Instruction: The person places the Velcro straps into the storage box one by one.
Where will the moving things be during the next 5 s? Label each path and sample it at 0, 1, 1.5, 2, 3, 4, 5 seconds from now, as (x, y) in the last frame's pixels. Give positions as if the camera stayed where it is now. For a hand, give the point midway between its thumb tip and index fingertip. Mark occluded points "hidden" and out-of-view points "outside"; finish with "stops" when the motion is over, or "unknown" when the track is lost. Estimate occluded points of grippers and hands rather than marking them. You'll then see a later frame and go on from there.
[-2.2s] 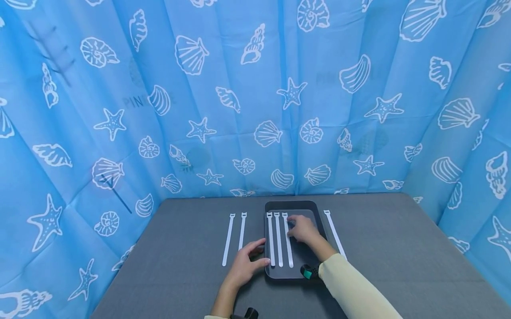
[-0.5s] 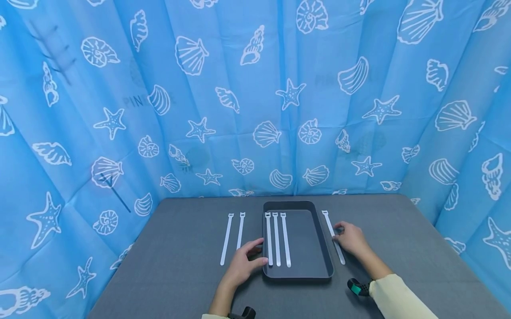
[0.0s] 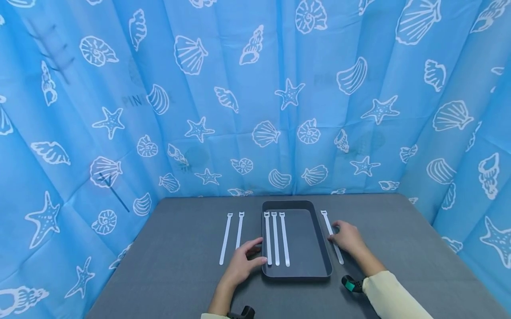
white Velcro strap: (332, 236) (330, 238) (330, 238) (330, 237) (328, 227) (307, 218) (294, 224)
right hand: (339, 231) (335, 232) (334, 236) (335, 234) (328, 212) (308, 204) (296, 212)

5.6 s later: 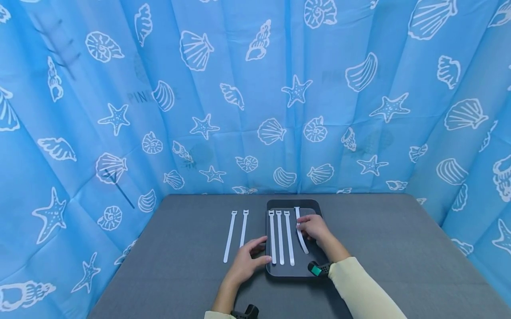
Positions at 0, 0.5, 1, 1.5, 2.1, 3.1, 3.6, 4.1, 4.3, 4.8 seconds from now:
left hand: (274, 246) (274, 246) (274, 246) (274, 246) (274, 246) (273, 246) (274, 246) (273, 244) (269, 240) (253, 233)
right hand: (303, 224) (304, 228) (304, 229) (302, 230) (305, 223) (327, 224) (330, 225) stops

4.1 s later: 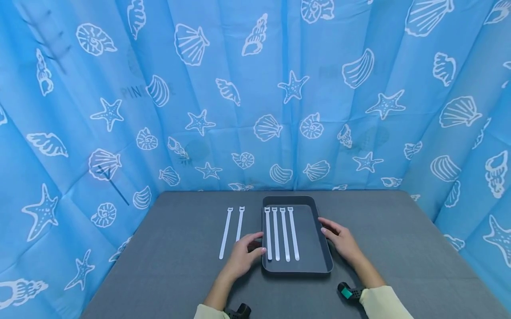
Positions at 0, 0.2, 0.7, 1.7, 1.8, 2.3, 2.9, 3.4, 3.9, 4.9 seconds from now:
white Velcro strap: (225, 233) (225, 233) (225, 233) (225, 233) (229, 233) (225, 233) (224, 233) (226, 229) (228, 236) (253, 230)
left hand: (269, 241) (265, 237) (249, 230) (231, 225) (230, 225) (227, 226) (223, 232) (223, 231) (230, 229) (247, 214)

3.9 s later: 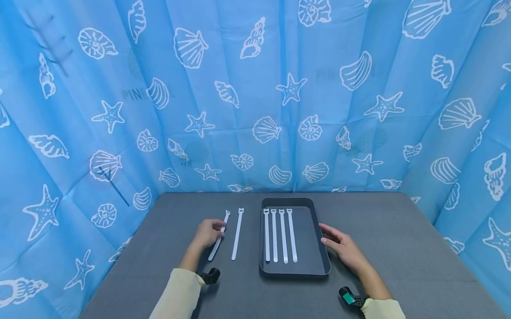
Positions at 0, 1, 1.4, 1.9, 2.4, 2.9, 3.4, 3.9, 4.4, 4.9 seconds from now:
white Velcro strap: (220, 236) (238, 228) (252, 226) (269, 224) (287, 230) (302, 232) (314, 236) (314, 241) stops
left hand: (229, 230) (246, 215) (259, 213) (277, 211) (293, 217) (305, 221) (318, 231) (319, 237) (320, 244) (319, 246)

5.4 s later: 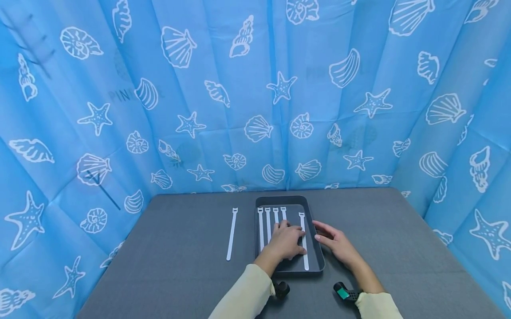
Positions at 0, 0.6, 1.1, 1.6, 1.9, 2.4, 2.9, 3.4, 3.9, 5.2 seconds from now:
left hand: (312, 242) (311, 237) (311, 235) (310, 241) (311, 240) (300, 222) (275, 208) (252, 213) (244, 218) (236, 225)

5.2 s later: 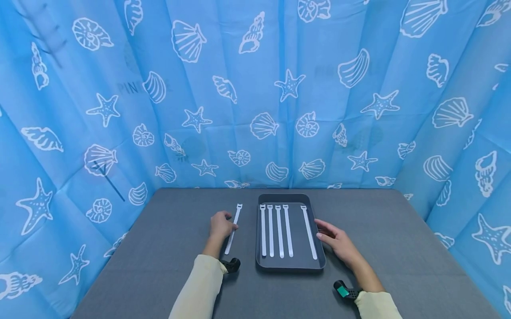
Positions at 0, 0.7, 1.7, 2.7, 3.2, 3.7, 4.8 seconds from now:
white Velcro strap: (233, 229) (232, 229) (241, 222) (276, 213) (288, 215) (296, 221) (303, 227)
left hand: (239, 221) (239, 224) (251, 215) (283, 207) (294, 208) (300, 214) (305, 225)

